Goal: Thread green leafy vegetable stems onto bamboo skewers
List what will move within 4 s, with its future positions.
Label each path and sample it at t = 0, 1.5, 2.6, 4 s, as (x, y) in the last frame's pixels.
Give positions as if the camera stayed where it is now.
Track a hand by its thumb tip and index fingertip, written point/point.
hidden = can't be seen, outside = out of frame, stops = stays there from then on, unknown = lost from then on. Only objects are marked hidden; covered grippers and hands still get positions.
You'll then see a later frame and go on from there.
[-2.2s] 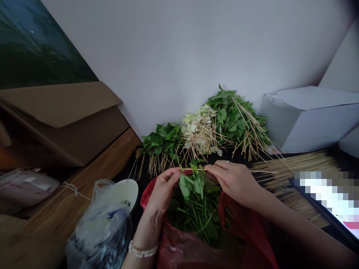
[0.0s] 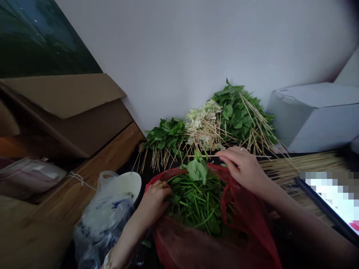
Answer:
bamboo skewer threaded with green leaves: (199, 158) (199, 156) (201, 152) (211, 146)
green leafy stem: hidden (181, 184) hidden (178, 175)
left hand: (167, 201)/(175, 197) (172, 183)/(177, 180) (93, 219)/(123, 225) (182, 161)/(179, 160)
right hand: (224, 157)/(216, 157) (224, 155)/(217, 155) (224, 153)/(217, 153) (229, 150)/(225, 150)

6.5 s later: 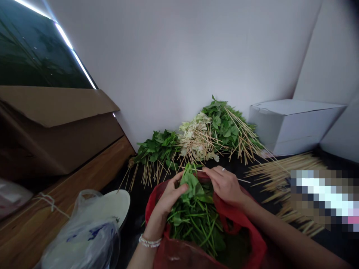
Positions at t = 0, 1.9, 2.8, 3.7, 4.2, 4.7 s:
bamboo skewer threaded with green leaves: (192, 173) (193, 116) (152, 139) (152, 147) stops
left hand: (191, 185)/(189, 173) (187, 143)/(188, 145) (152, 148)/(149, 147) (200, 246)/(208, 248) (197, 215)/(202, 218) (193, 204)/(197, 207)
right hand: (211, 175)/(202, 171) (215, 171)/(208, 162) (210, 175)/(203, 169) (226, 189)/(222, 191) (235, 159)/(232, 162) (245, 172)/(246, 165)

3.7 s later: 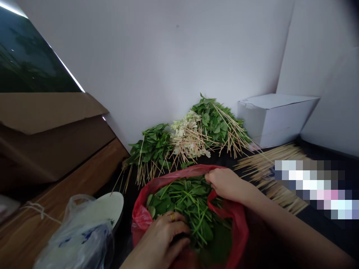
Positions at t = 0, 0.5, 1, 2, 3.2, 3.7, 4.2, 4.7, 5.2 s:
red plastic bag of leafy greens: (191, 218) (193, 219) (193, 219) (195, 226) (192, 235) (193, 239) (195, 240) (192, 249) (192, 249)
bare bamboo skewer: hidden hidden hidden (237, 184) (222, 199) hidden hidden hidden hidden
handful of leafy greens: hidden hidden hidden hidden (182, 251) (192, 202) (193, 196) (194, 194) (183, 182)
left hand: (188, 237)/(195, 237) (185, 209)/(190, 211) (183, 199)/(187, 201) (190, 235)/(195, 222) unknown
right hand: (214, 182)/(211, 185) (222, 154)/(220, 157) (234, 165)/(234, 159) (200, 212)/(203, 210) (200, 260)/(194, 241) (209, 196)/(210, 197) (216, 190)/(218, 189) (199, 192)/(202, 193) (213, 152)/(213, 163)

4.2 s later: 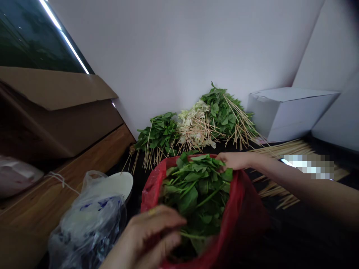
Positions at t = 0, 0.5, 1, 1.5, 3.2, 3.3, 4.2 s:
red plastic bag of leafy greens: (201, 211) (204, 212) (204, 212) (204, 212) (197, 211) (198, 212) (180, 164)
bare bamboo skewer: hidden hidden hidden hidden hidden (266, 209) (228, 142)
handful of leafy greens: (199, 178) (202, 174) (192, 163) (210, 184) (204, 189) (204, 189) hidden
right hand: (222, 174)/(223, 174) (207, 172)/(209, 175) (224, 137)/(223, 149) (213, 148)/(211, 157) (231, 245)/(238, 236) outside/(234, 246) (216, 138)/(205, 145)

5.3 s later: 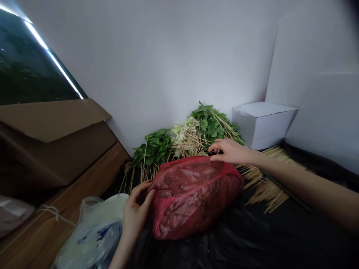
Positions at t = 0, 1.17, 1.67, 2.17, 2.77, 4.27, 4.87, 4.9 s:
red plastic bag of leafy greens: (194, 197) (200, 210) (204, 210) (202, 212) (196, 221) (199, 213) (197, 217) (197, 217)
bare bamboo skewer: hidden hidden hidden hidden (246, 200) hidden (232, 171) (230, 174)
left hand: (153, 190)/(152, 185) (158, 211)/(159, 204) (176, 186)/(173, 170) (175, 215)/(172, 202) (167, 247)/(169, 220) (192, 192)/(199, 190) (189, 192)/(188, 186) (187, 192)/(186, 187)
right hand: (211, 160)/(208, 155) (235, 194)/(241, 200) (196, 164)/(197, 166) unknown

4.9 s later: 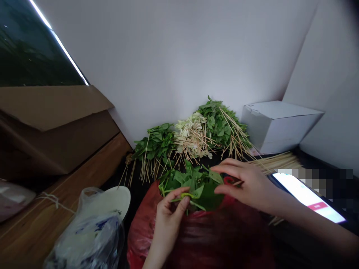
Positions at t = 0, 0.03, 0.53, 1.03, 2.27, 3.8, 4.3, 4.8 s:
red plastic bag of leafy greens: (196, 226) (196, 226) (194, 228) (195, 226) (196, 218) stops
bare bamboo skewer: (241, 182) (238, 184) (219, 193) (245, 196) hidden hidden hidden hidden
left hand: (190, 197)/(189, 190) (188, 197)/(187, 191) (186, 208)/(189, 210) (139, 234)/(142, 216) (201, 203)/(205, 195) (190, 223)/(192, 199) (210, 235)/(210, 206) (208, 233)/(210, 206)
right hand: (212, 191)/(207, 175) (210, 197)/(205, 175) (201, 204)/(202, 209) (219, 218)/(217, 225) (221, 159)/(224, 163) (212, 170)/(213, 170) (214, 166)/(214, 161) unknown

